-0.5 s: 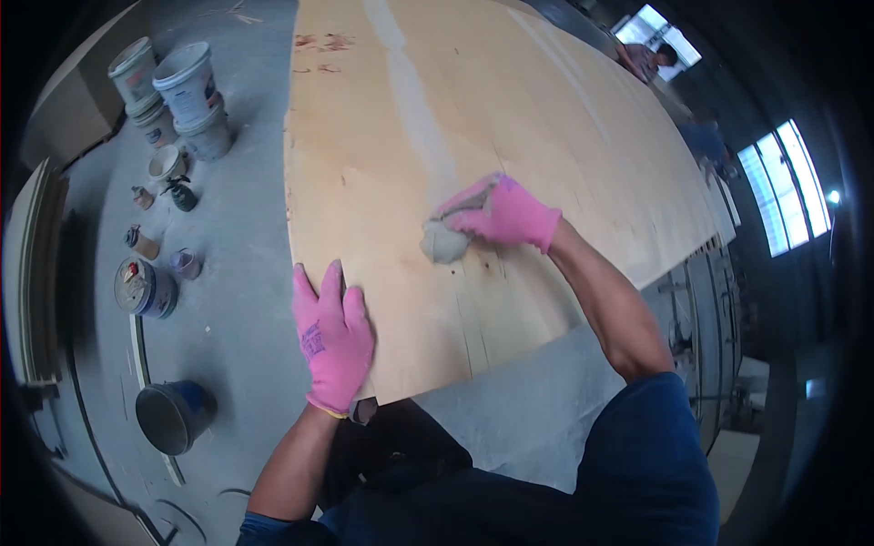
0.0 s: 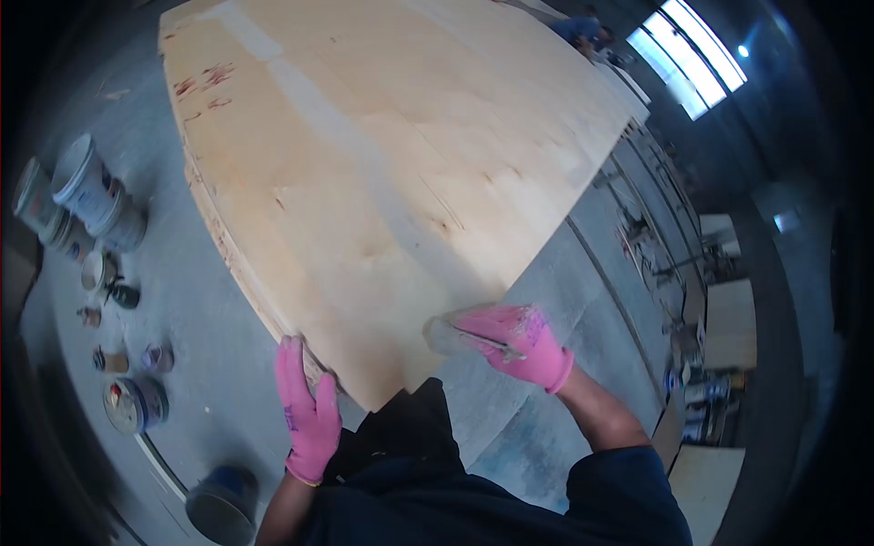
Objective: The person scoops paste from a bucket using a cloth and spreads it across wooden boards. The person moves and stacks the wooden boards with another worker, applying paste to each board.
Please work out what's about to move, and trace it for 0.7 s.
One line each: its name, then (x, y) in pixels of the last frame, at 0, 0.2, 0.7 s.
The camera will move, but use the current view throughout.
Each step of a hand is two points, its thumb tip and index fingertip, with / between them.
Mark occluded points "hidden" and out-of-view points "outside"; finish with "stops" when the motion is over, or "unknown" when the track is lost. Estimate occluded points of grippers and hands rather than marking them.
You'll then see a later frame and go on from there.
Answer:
scraper with lump of grey paste: (457, 332) (416, 328) (417, 172)
left hand: (325, 381)/(298, 345) (264, 397)/(245, 361) (181, 420)/(172, 405)
right hand: (473, 341)/(458, 325) (425, 335)/(418, 316) (424, 161)/(434, 165)

